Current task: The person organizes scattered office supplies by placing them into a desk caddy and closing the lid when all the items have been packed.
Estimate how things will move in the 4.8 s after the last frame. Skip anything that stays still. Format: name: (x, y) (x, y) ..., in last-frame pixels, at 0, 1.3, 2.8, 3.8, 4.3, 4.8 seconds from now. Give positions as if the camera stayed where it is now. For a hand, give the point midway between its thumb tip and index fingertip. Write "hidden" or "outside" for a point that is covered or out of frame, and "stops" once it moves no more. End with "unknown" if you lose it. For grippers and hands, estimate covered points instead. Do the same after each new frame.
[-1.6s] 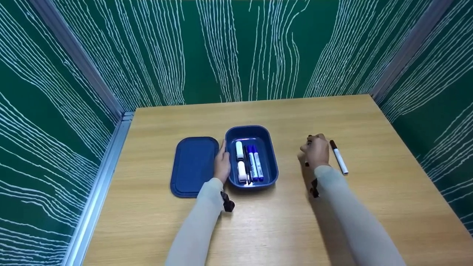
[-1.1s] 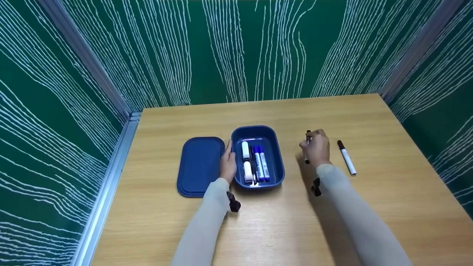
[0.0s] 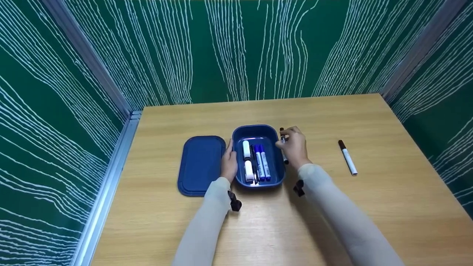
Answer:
white marker with black cap: (284, 146) (266, 159) (271, 162) stops
right hand: (289, 136) (273, 150) (275, 143) (352, 146) (352, 150) (347, 149)

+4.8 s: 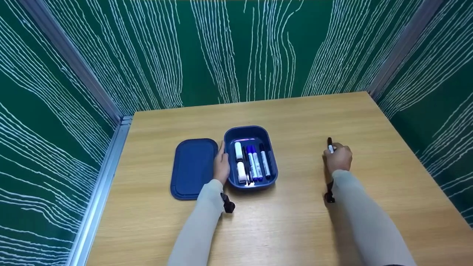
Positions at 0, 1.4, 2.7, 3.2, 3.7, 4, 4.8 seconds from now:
white marker with dark brown cap: (332, 154) (312, 143) (291, 139) (278, 142) (268, 149) (264, 151) hidden
right hand: (338, 146) (318, 134) (297, 132) (285, 134) (274, 139) (270, 141) (267, 149)

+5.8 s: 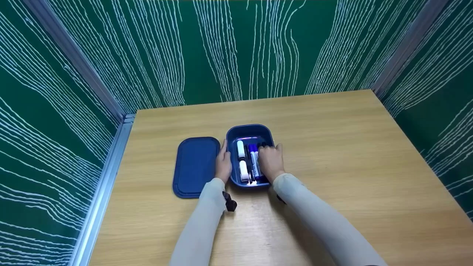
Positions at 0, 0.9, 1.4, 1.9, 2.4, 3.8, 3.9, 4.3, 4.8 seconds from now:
left hand: (236, 144) (236, 143) (236, 143) (207, 152) (189, 189) stops
right hand: (272, 153) (269, 152) (278, 134) (278, 135) (278, 135) (214, 138) (214, 138) (217, 139) (218, 136)

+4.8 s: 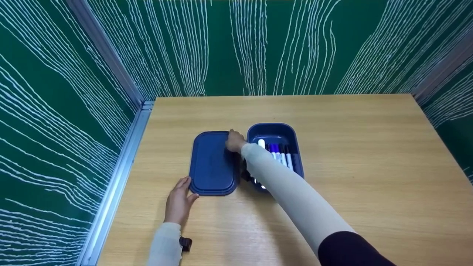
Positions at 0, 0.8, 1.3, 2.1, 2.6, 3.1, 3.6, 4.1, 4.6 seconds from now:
blue plastic lid: (215, 163) (220, 154) (252, 153) (261, 153) (264, 151) (278, 148) (278, 145) (274, 143) (261, 144)
left hand: (204, 183) (207, 179) (238, 177) (248, 179) (253, 182) (267, 189) (274, 186) (291, 177) (263, 172)
right hand: (239, 133) (252, 121) (283, 120) (295, 122) (294, 116) (289, 117) (278, 122) (277, 125) (285, 117)

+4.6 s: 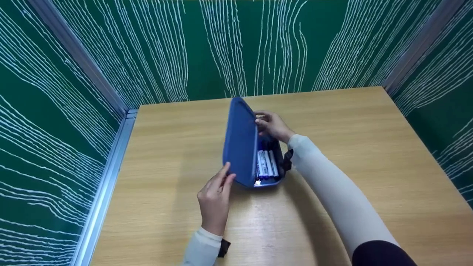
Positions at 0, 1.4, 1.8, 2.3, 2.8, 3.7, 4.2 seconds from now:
blue plastic lid: (241, 142) (258, 154) stops
left hand: (242, 168) (250, 178) (249, 177) (249, 177) (246, 172) (254, 130) (252, 153)
right hand: (263, 115) (278, 123) (278, 122) (276, 122) (277, 122) (267, 124) (278, 144)

